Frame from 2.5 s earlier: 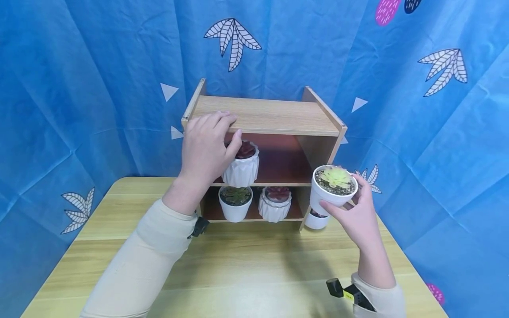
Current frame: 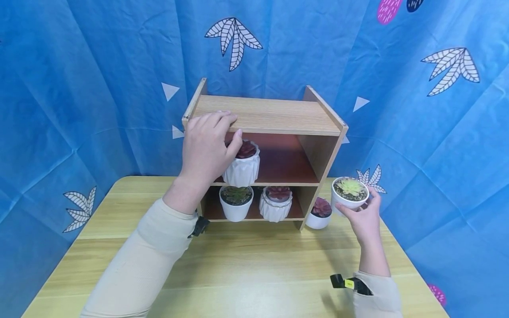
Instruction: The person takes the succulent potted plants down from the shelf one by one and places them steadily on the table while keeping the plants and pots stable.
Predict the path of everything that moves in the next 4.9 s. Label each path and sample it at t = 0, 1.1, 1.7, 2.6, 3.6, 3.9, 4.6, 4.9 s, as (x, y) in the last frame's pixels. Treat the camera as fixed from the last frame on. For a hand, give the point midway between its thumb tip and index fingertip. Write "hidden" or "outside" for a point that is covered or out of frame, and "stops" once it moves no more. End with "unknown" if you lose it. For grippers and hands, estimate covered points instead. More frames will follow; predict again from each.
light green succulent in smooth white pot: (348, 196) (350, 201) (348, 206) (346, 210) stops
right hand: (350, 195) (351, 202) (350, 205) (348, 210) (347, 214) stops

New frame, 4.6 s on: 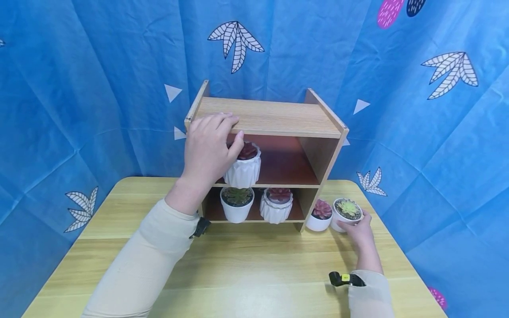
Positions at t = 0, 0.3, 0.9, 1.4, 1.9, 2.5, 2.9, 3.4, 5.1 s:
right hand: (349, 217) (350, 216) (357, 216) (354, 217) (355, 213) (355, 204) (354, 198) (353, 189) (324, 143)

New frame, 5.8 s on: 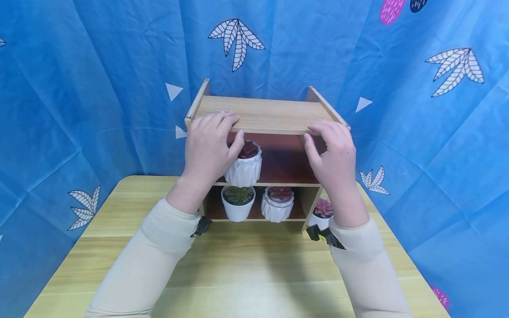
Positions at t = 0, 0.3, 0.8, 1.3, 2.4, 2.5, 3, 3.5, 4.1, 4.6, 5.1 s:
left hand: (237, 123) (236, 123) (237, 123) (236, 125) (231, 154) (232, 155) (233, 151) (236, 151) (239, 153) (238, 153) (232, 159)

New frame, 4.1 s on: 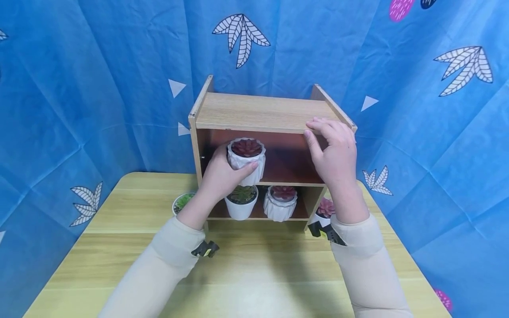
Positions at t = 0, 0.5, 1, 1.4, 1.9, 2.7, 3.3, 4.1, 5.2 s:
dark red succulent in ribbed white pot: (247, 161) (246, 161) (242, 166) (236, 173) (226, 178) (209, 184) (199, 193) (187, 201) (165, 201)
left hand: (244, 153) (243, 153) (237, 158) (230, 165) (219, 172) (203, 177) (192, 185) (180, 194) (156, 195)

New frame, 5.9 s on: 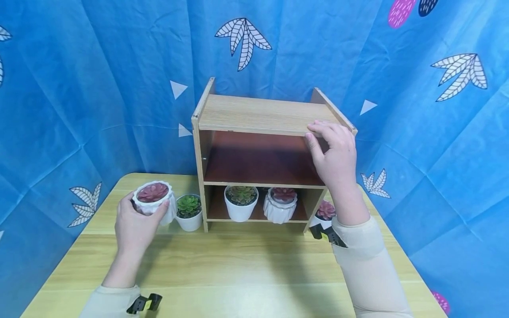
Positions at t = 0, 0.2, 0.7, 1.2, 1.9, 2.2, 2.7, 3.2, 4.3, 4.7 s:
dark red succulent in ribbed white pot: (154, 203) (152, 204) (150, 204) (154, 204) (157, 209) (158, 210) (161, 212) (163, 212) stops
left hand: (145, 197) (144, 198) (140, 200) (141, 201) (146, 205) (147, 206) (148, 209) (150, 211) (149, 215) (148, 216)

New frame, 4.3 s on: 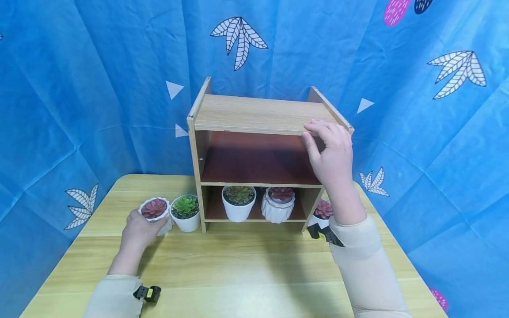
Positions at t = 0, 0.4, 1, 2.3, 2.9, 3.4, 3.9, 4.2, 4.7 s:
dark red succulent in ribbed white pot: (156, 216) (158, 215) (146, 212) stops
left hand: (146, 217) (145, 217) (144, 216) (160, 176) (182, 163) (199, 151) (215, 141) (221, 136) (229, 124)

